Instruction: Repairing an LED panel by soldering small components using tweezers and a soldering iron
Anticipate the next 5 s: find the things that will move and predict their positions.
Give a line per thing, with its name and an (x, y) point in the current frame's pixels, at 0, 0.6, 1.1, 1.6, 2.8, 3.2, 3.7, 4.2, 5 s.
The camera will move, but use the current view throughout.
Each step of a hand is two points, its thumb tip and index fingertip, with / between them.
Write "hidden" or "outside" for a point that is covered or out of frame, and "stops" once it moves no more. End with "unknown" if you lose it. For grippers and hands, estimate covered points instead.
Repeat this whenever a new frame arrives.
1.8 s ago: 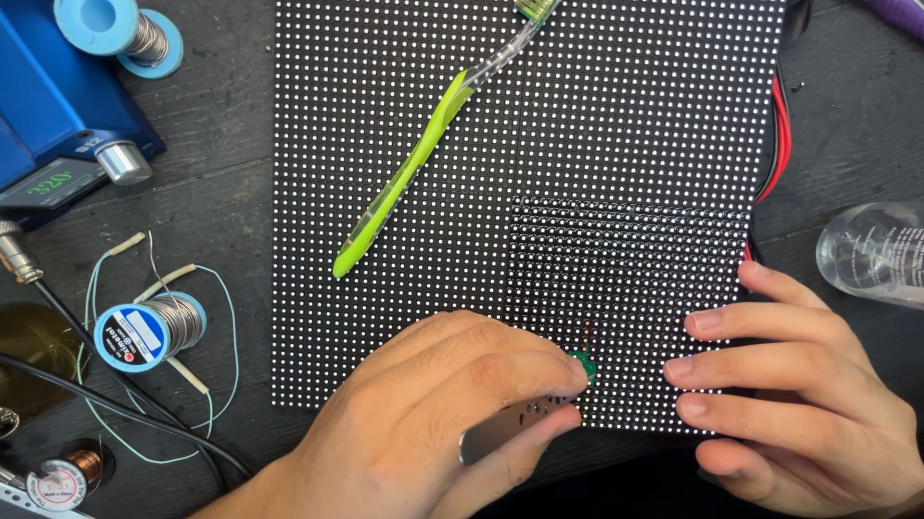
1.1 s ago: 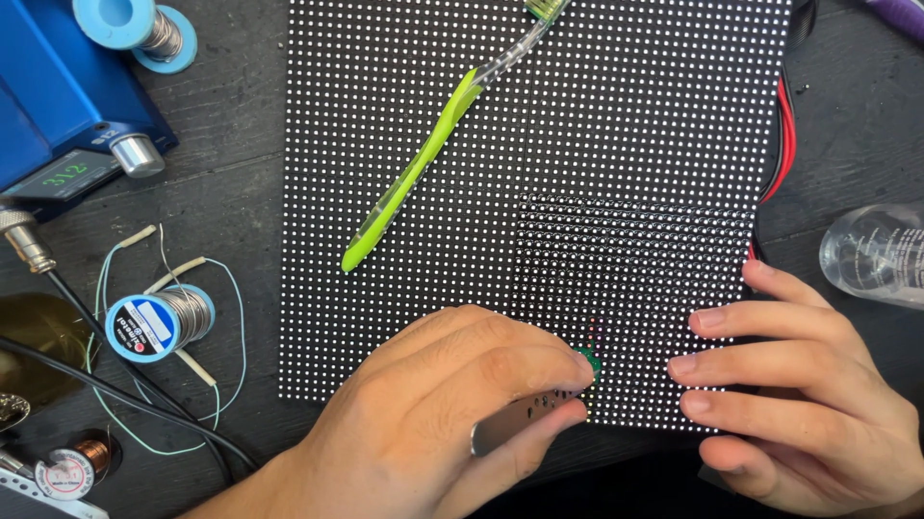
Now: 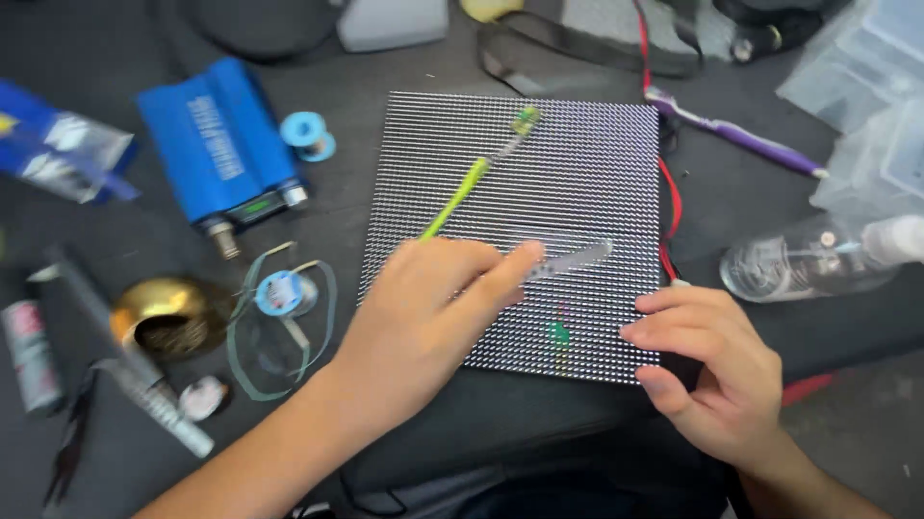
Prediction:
straight silver perforated tweezers: (556, 265) (524, 253) (510, 270) stops
small copper wire spool: (204, 396) (204, 396) (204, 396) (205, 382) (426, 419) (420, 429) (440, 422) (499, 396) (522, 413)
left hand: (523, 263)/(498, 307) (480, 300)/(467, 305) (388, 341)/(354, 319) (175, 492)/(118, 486) outside outside outside outside outside
right hand: (647, 367)/(639, 342) (630, 401)/(615, 354) (650, 351)/(640, 321) (628, 361)/(624, 346) outside outside/(356, 507) outside/(366, 518) outside/(472, 492) outside/(496, 504)

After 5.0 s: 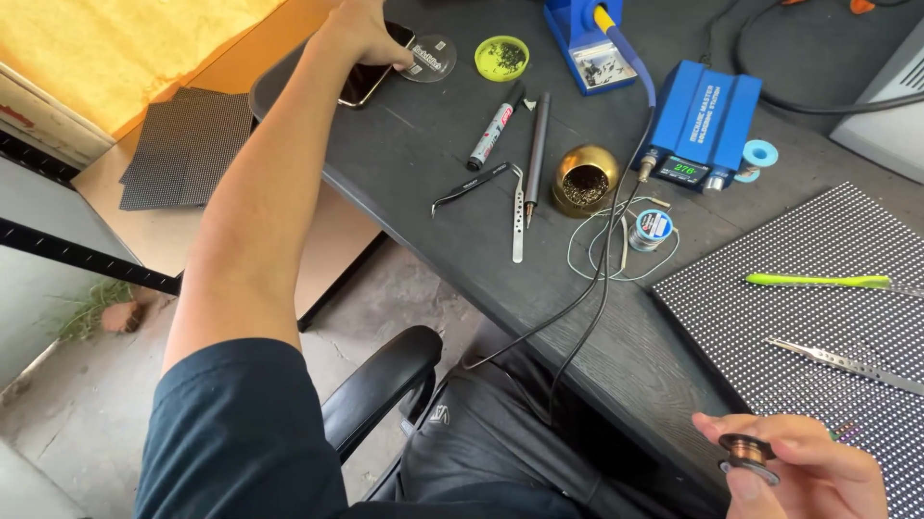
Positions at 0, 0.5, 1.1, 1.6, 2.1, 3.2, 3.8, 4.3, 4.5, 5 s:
small copper wire spool: (748, 457) (741, 461) (725, 442) (740, 428) (748, 437) (724, 463) (751, 472) (826, 453) (817, 446) (821, 436)
left hand: (399, 67)/(383, 25) (402, 69)/(380, 51) (521, 46)/(505, 35) (739, 429)/(791, 398) (753, 410)/(739, 407) (725, 415)/(704, 413) (706, 406)/(684, 411) (717, 398)/(693, 405) (728, 399)/(712, 403) (741, 395)/(726, 402)
right hand: (738, 468)/(783, 455) (731, 474)/(775, 456) (717, 457)/(757, 434) (739, 448)/(779, 426) (749, 446)/(774, 419) (743, 461)/(752, 448) (777, 465)/(778, 454) (863, 417)/(845, 419) (855, 408)/(837, 408) (862, 401)/(851, 390)

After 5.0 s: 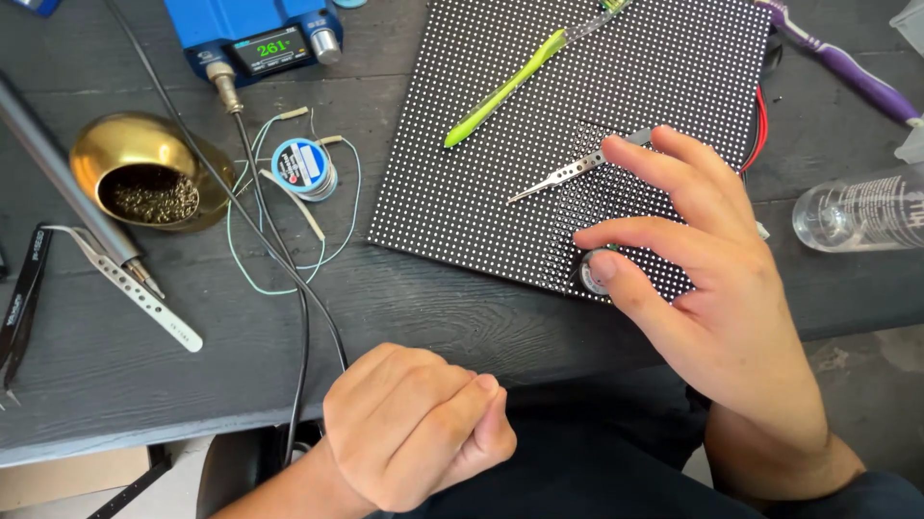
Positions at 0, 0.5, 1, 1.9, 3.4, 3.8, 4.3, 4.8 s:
left hand: (491, 386)/(487, 395) (505, 376)/(494, 373) (523, 371)/(510, 367) (564, 377)/(550, 369) unknown
right hand: (600, 256)/(585, 246) (600, 293)/(618, 245) (615, 301)/(636, 242) outside (842, 320)/(794, 286) (824, 317)/(795, 288) (642, 479)/(639, 435) (256, 294)/(235, 202)

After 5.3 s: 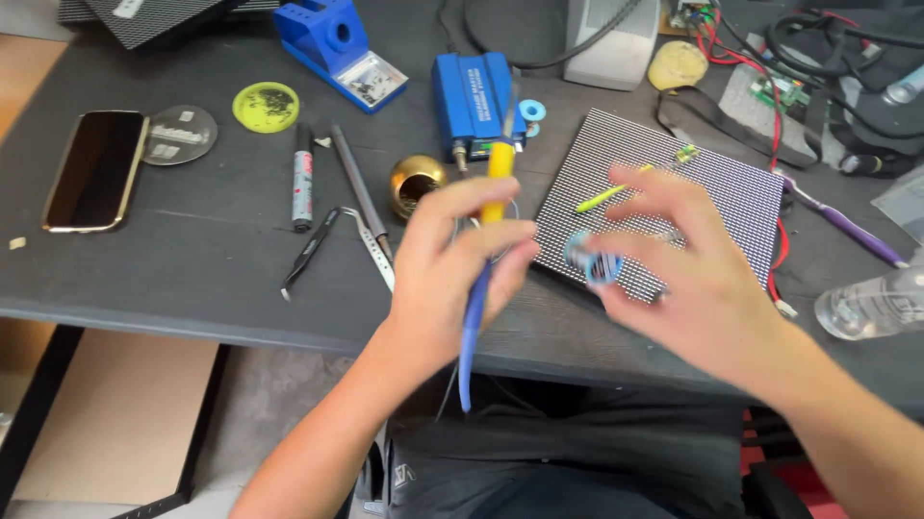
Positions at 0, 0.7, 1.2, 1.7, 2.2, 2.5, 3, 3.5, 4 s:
blue and yellow soldering iron: (487, 252) (668, 337) (674, 325) (643, 206) (636, 205) stops
blue solder spool with printed label: (593, 259) (673, 396) (694, 395) (715, 350) (698, 339) (695, 332) (690, 324) stops
left hand: (527, 244)/(529, 224) (679, 357)/(677, 348) (692, 354)/(689, 348) (614, 243)/(598, 234) (604, 239)/(592, 241) (600, 247)/(597, 239) stops
right hand: (601, 274)/(590, 251) (688, 389)/(703, 356) (687, 395)/(719, 364) (699, 342)/(735, 326) (682, 332)/(712, 317) (677, 327)/(706, 315) stops

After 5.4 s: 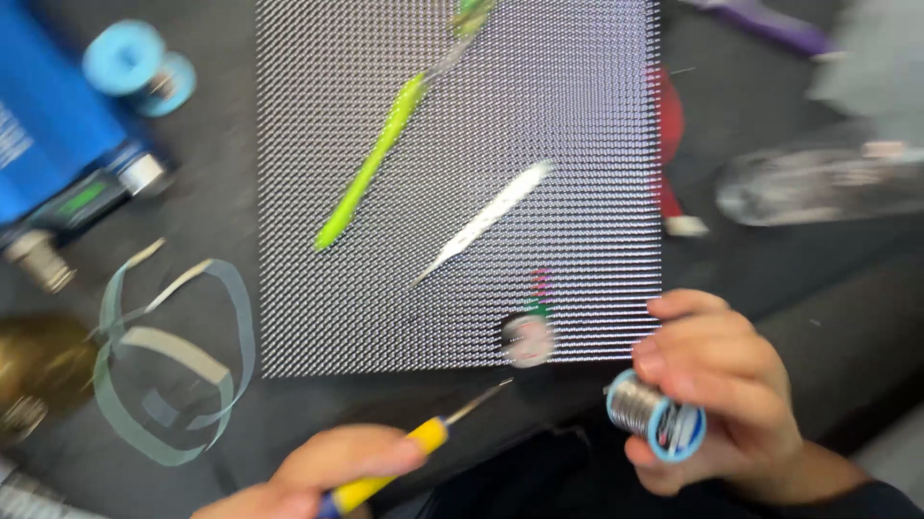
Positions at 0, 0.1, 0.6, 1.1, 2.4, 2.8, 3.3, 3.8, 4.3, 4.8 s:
straight silver perforated tweezers: (484, 221) (484, 221) (484, 221) (484, 221) (625, 451) (579, 400) (577, 395) stops
blue and yellow soldering iron: (339, 500) (379, 464) (336, 515) outside outside outside (291, 506) (289, 500) (290, 495) (294, 490)
blue solder spool with printed label: (654, 417) (705, 392) (904, 229) (907, 266) hidden hidden hidden hidden hidden hidden
left hand: (311, 495)/(401, 459) (362, 491)/(405, 450) outside/(307, 511) outside outside outside/(279, 507) (286, 517)/(278, 502) (292, 507)/(277, 498) (298, 504)/(274, 494) (301, 499)/(276, 492)
right hand: (636, 456)/(675, 382) (680, 427)/(722, 358) (880, 228)/(922, 207) (766, 364)/(774, 329) (636, 498)/(608, 444) (584, 428)/(573, 392) (577, 414)/(563, 384) (569, 407)/(554, 388) stops

